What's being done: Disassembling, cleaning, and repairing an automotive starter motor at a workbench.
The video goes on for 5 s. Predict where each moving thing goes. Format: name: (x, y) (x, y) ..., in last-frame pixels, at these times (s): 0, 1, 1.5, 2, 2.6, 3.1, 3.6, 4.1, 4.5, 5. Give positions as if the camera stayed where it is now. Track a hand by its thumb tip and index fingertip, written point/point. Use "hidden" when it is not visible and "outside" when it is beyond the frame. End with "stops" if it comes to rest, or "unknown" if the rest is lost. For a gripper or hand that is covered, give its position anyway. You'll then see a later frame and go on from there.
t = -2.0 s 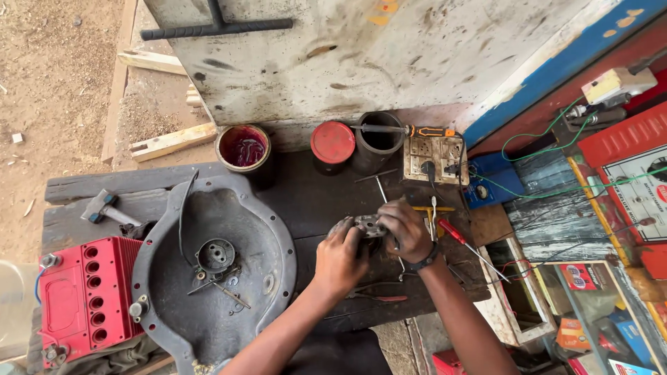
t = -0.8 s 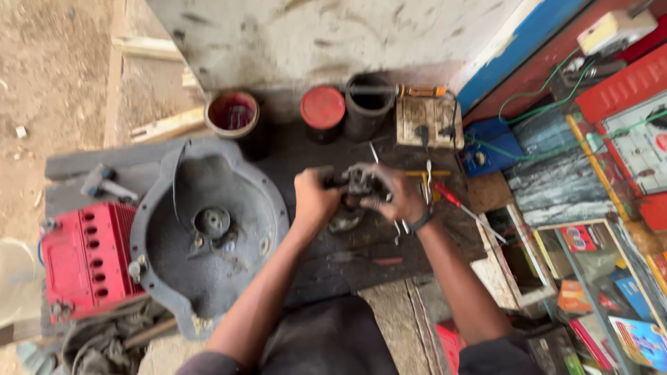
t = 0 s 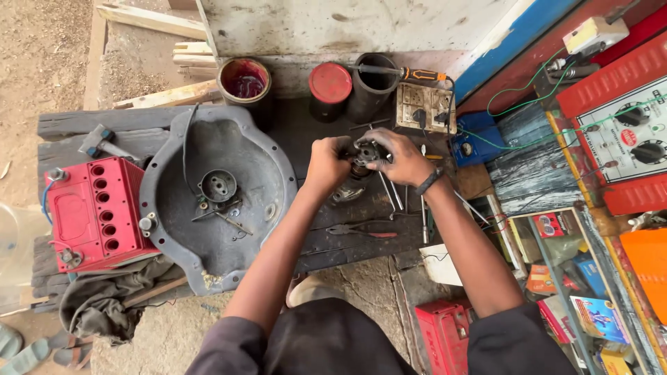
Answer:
black and silver starter motor body: (357, 170) (351, 155) (351, 151) (351, 156) (353, 158) (354, 159) (350, 159) (352, 162) (351, 158) (357, 160)
round metal brush holder plate: (366, 153) (360, 137) (355, 133) (354, 136) (356, 138) (356, 137) (355, 138) (358, 141) stops
left hand: (350, 157)/(349, 151) (351, 166)/(337, 153) (359, 165)/(336, 152) (362, 169)/(330, 141) (349, 167)/(335, 160) (350, 169)/(334, 159) (349, 167)/(331, 154) (347, 166)/(332, 154) (343, 164)/(331, 159) (353, 166)/(337, 147)
right hand: (367, 170)/(365, 140) (367, 159)/(346, 132) (362, 152)/(346, 128) (368, 155)/(345, 132) (369, 155)/(342, 135) (369, 157)/(345, 133) (364, 162)/(346, 133) (361, 159)/(352, 130) stops

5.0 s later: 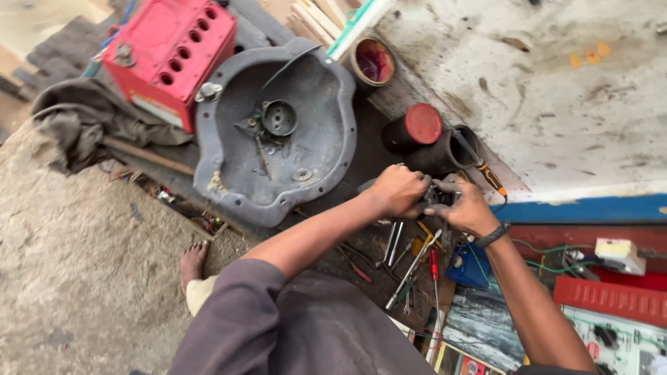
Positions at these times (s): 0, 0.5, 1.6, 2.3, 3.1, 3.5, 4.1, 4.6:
black and silver starter motor body: (423, 204) (422, 206) (417, 198) (421, 200) (427, 213) (431, 211) (437, 215) (439, 215)
round metal brush holder plate: (439, 194) (436, 198) (431, 189) (440, 195) (441, 212) (444, 212) (446, 216) (446, 218)
left hand: (419, 207)/(418, 182) (418, 211)/(419, 181) (415, 197)/(407, 184) (423, 203)/(426, 183) (422, 219)/(439, 191) (421, 217)/(439, 192) (426, 224)/(442, 195) (425, 221)/(440, 194)
right hand: (426, 211)/(435, 181) (432, 222)/(428, 183) (430, 204)/(431, 178) (424, 207)/(445, 186) (447, 217)/(454, 197) (451, 223)/(458, 194) (444, 227)/(458, 199) (444, 231)/(454, 203)

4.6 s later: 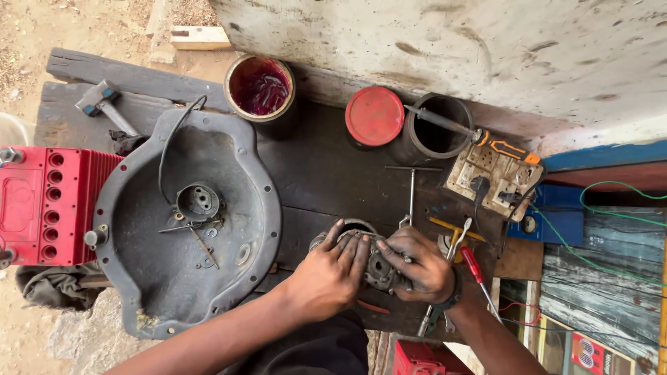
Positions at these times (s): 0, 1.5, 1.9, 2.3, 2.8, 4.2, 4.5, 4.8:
black and silver starter motor body: (370, 267) (367, 277) (367, 277) (367, 280) (367, 276) (356, 269) (357, 269) (354, 257)
round metal brush holder plate: (380, 267) (379, 276) (377, 277) (376, 280) (378, 271) (370, 260) (368, 258) (364, 243)
left hand: (354, 281)/(363, 238) (352, 287)/(373, 249) (352, 285)/(373, 251) (346, 287)/(374, 251) (345, 287)/(381, 244) (346, 272)/(375, 229) (347, 269)/(375, 229) (353, 267)/(365, 225)
right hand: (390, 279)/(382, 246) (366, 286)/(389, 256) (363, 283)/(387, 258) (365, 284)/(388, 260) (364, 276)/(389, 252) (358, 279)/(388, 244) (360, 275)/(380, 243) (367, 267)/(380, 231)

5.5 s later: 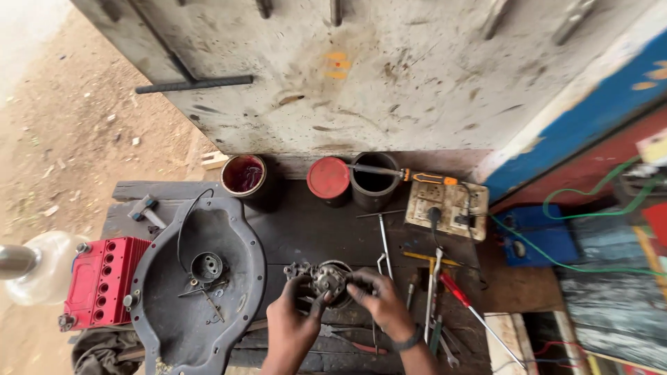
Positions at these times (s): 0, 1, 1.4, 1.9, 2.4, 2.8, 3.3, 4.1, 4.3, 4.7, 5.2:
black and silver starter motor body: (325, 284) (335, 268) (322, 290) (313, 316) (310, 329) (312, 327) (309, 311) (307, 308) (305, 310) (310, 304) (319, 309)
round metal brush holder plate: (329, 280) (324, 277) (326, 276) (313, 306) (310, 318) (310, 322) (305, 304) (298, 297) (298, 292) (307, 277) (308, 297)
left hand: (327, 296)/(312, 277) (305, 297)/(283, 282) (330, 300)/(317, 259) (317, 312)/(309, 294) (312, 323)/(307, 311) (309, 330)/(301, 312) (305, 310)/(299, 296) (291, 304)/(298, 286) (289, 296)/(296, 283) (283, 272)/(292, 267) (271, 308)/(261, 299)
right hand: (349, 288)/(346, 281) (359, 289)/(359, 251) (326, 304)/(337, 261) (321, 322)/(327, 289) (313, 328)/(316, 300) (313, 325)/(316, 298) (310, 312)/(316, 289) (308, 317)/(315, 290) (309, 320)/(313, 295) (315, 314)/(322, 294) (309, 309)/(320, 292)

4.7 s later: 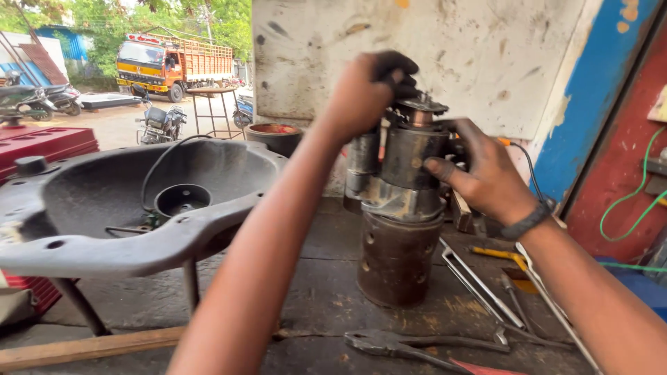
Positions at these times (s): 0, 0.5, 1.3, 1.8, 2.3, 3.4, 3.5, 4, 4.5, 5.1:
black and silver starter motor body: (410, 167) (419, 183) (418, 185) (420, 184) (415, 185) stops
round metal brush holder plate: (422, 105) (426, 122) (432, 123) (427, 121) (429, 123) (429, 117) (426, 119) (430, 120) (428, 119) (425, 121)
left hand: (402, 76)/(414, 73) (383, 100)/(380, 70) (399, 136)/(406, 126) (392, 137)/(398, 127) (392, 130)/(395, 120) (390, 101)/(384, 110) (394, 102)/(388, 110) (419, 113)/(408, 118) (415, 114)/(414, 112) (418, 141)/(415, 115)
right hand: (426, 163)/(442, 131) (435, 123)/(447, 114) (433, 129)/(439, 122) (436, 124)/(438, 119) (449, 123)/(445, 118) (460, 103)/(440, 98) (468, 95)/(444, 84) (451, 114)/(436, 112) (446, 127)/(435, 113) (431, 125)/(439, 110)

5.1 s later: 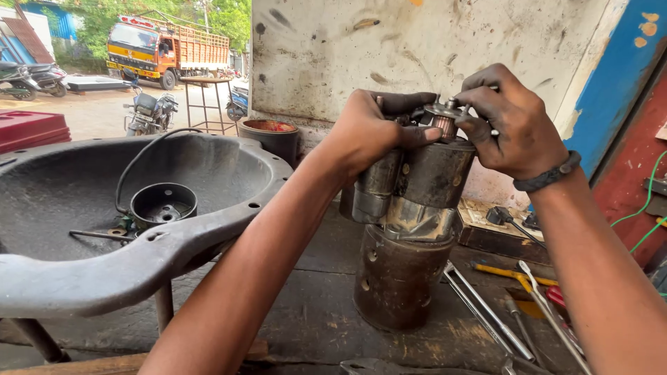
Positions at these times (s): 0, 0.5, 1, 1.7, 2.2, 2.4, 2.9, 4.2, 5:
left hand: (438, 135)/(433, 105) (434, 138)/(431, 104) (436, 114)/(429, 110) (423, 104)/(406, 86) (426, 130)/(412, 121) (423, 125)/(409, 124) (407, 139)/(414, 128) (416, 134)/(422, 123) (417, 127)/(423, 119)
right hand: (453, 116)/(461, 100) (461, 109)/(459, 101) (492, 107)/(466, 106) (469, 123)/(468, 111) (448, 140)/(451, 110) (448, 138)/(447, 108) (466, 119)/(458, 102) (473, 119)/(460, 110) (474, 130)/(465, 111)

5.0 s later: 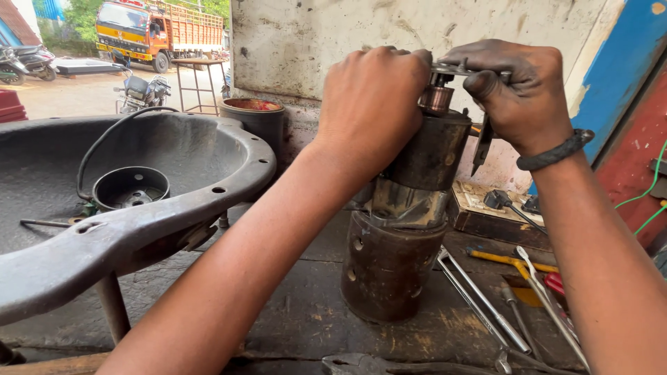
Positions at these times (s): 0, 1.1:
left hand: (404, 86)/(411, 77) (392, 105)/(412, 66)

